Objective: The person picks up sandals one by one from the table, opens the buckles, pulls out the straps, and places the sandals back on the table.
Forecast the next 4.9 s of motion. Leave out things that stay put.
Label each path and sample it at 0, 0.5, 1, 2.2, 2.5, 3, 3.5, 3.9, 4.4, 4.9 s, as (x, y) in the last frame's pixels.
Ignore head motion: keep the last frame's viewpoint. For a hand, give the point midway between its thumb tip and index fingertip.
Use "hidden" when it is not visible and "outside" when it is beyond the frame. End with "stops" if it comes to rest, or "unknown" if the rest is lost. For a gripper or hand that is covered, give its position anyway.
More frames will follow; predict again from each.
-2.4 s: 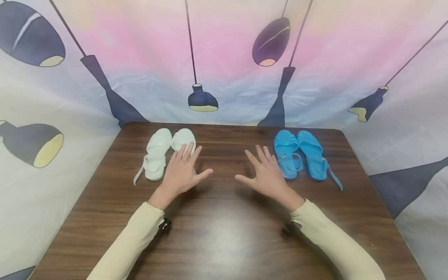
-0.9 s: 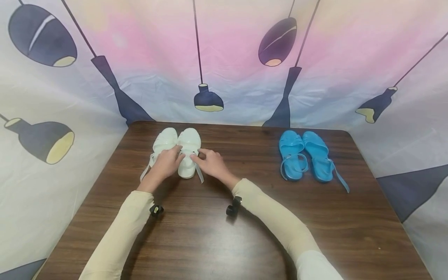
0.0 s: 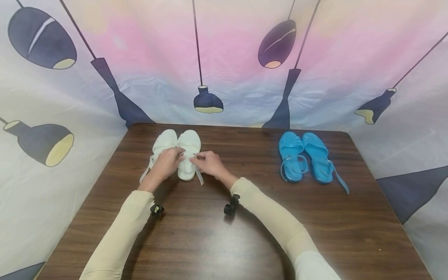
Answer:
white sandal: (188, 155) (188, 156) (199, 155) (241, 172) (244, 181) (246, 187) stops
left hand: (178, 154) (179, 154) (188, 153) (230, 172) (234, 179) (237, 187) (238, 190) (237, 190) (240, 189) (254, 191)
right hand: (185, 157) (188, 159) (198, 158) (241, 176) (246, 183) (248, 192) (249, 194) (248, 196) (249, 194) (252, 197)

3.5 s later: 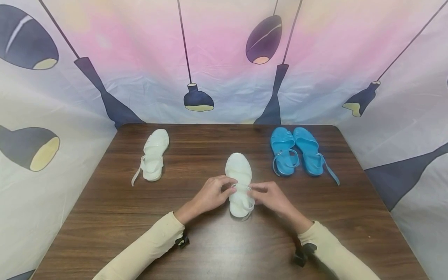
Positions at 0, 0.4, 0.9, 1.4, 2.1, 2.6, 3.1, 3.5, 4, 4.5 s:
left hand: (231, 187) (230, 187) (233, 186) (247, 187) (243, 194) stops
right hand: (242, 191) (241, 192) (242, 191) (245, 193) (245, 196) stops

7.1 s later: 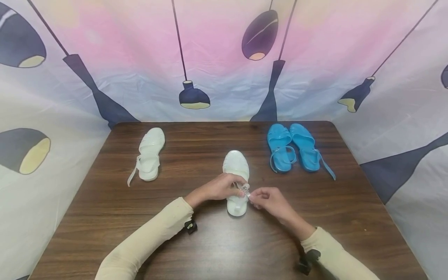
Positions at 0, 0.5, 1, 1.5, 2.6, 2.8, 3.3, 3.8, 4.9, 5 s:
right hand: (244, 198) (241, 196) (244, 199) (243, 198) (242, 196) (242, 195) (242, 193) (243, 193) (241, 188) (241, 188)

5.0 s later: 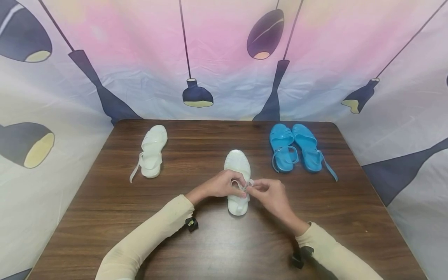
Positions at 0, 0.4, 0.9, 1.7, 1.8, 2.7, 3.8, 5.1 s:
left hand: (240, 194) (240, 193) (240, 193) (240, 192) (240, 192) (239, 186) (236, 185) (234, 183)
right hand: (243, 187) (243, 187) (243, 187) (253, 189) (255, 191) (258, 199) (240, 189) (240, 190)

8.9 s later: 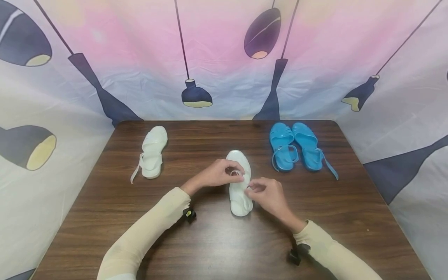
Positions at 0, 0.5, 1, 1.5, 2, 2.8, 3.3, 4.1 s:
left hand: (238, 178) (241, 187) (240, 187) (240, 186) (240, 186) (239, 185) (233, 180) (228, 176)

